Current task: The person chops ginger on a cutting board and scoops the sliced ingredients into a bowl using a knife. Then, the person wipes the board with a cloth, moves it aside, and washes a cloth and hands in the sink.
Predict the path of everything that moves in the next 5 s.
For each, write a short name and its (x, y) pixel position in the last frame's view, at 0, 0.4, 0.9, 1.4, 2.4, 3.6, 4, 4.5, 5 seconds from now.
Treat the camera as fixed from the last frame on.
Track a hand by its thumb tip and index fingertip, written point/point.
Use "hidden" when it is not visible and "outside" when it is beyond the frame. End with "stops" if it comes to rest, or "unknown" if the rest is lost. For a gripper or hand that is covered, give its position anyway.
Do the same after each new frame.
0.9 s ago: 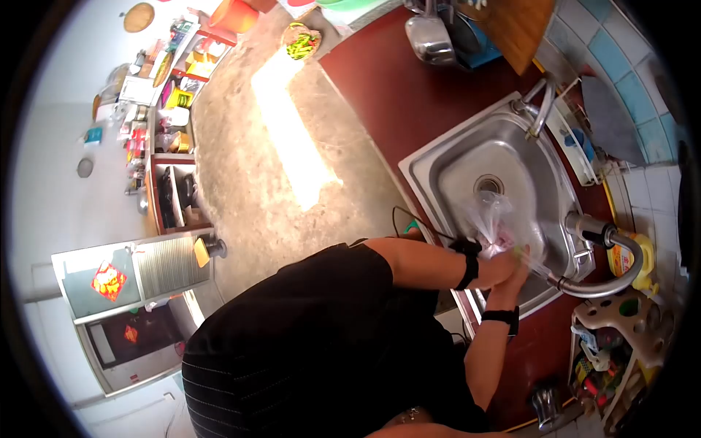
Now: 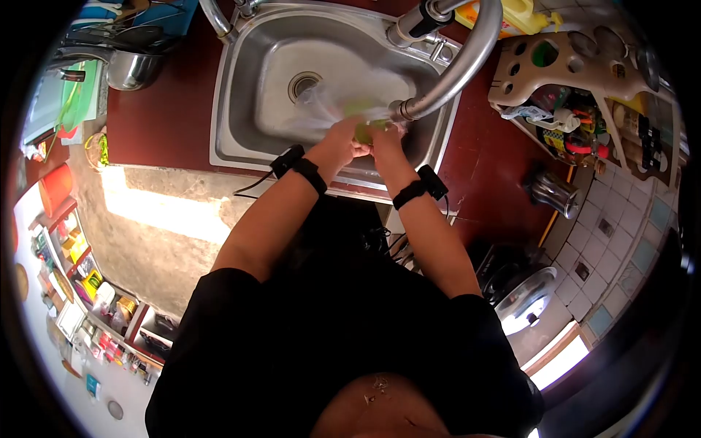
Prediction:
green and grey cloth: (365, 126) (372, 137) (351, 105) (370, 130) (366, 121) hidden (384, 137) (378, 142) (373, 147)
left hand: (361, 116)/(366, 120) (367, 118)/(373, 123) (349, 102)/(357, 101) (365, 117)/(367, 122) (374, 119)/(371, 120) (379, 144)/(378, 134) (380, 145)/(384, 137) (400, 188)/(388, 182) (381, 147)/(373, 140)
right hand: (369, 120)/(369, 119) (375, 109)/(371, 104) (360, 115)/(350, 112) (363, 131)/(363, 119) (431, 57)/(439, 49) (376, 134)/(373, 123) (386, 149)/(391, 132) (392, 158)/(391, 143) (385, 153)/(386, 149)

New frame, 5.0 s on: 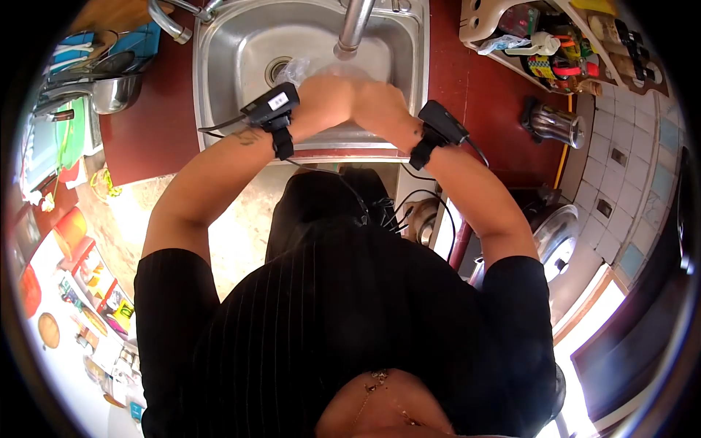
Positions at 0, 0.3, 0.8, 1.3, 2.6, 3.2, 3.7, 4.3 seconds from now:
green and grey cloth: (346, 103) (345, 107) (375, 138) (393, 271) (487, 147) (424, 336) (427, 356) (421, 373)
left hand: (350, 99)/(342, 95) (339, 97)/(347, 75) (343, 123)/(344, 119) (401, 254)/(408, 259) (469, 159)/(482, 149) (427, 334)/(432, 332) (416, 355)/(425, 353) (408, 373)/(414, 372)
right hand: (355, 104)/(357, 100) (340, 115)/(343, 100) (416, 147)/(397, 136) (354, 277)/(369, 260) (409, 312)/(408, 302) (372, 373)/(374, 368) (340, 390)/(342, 386) (378, 393)/(379, 390)

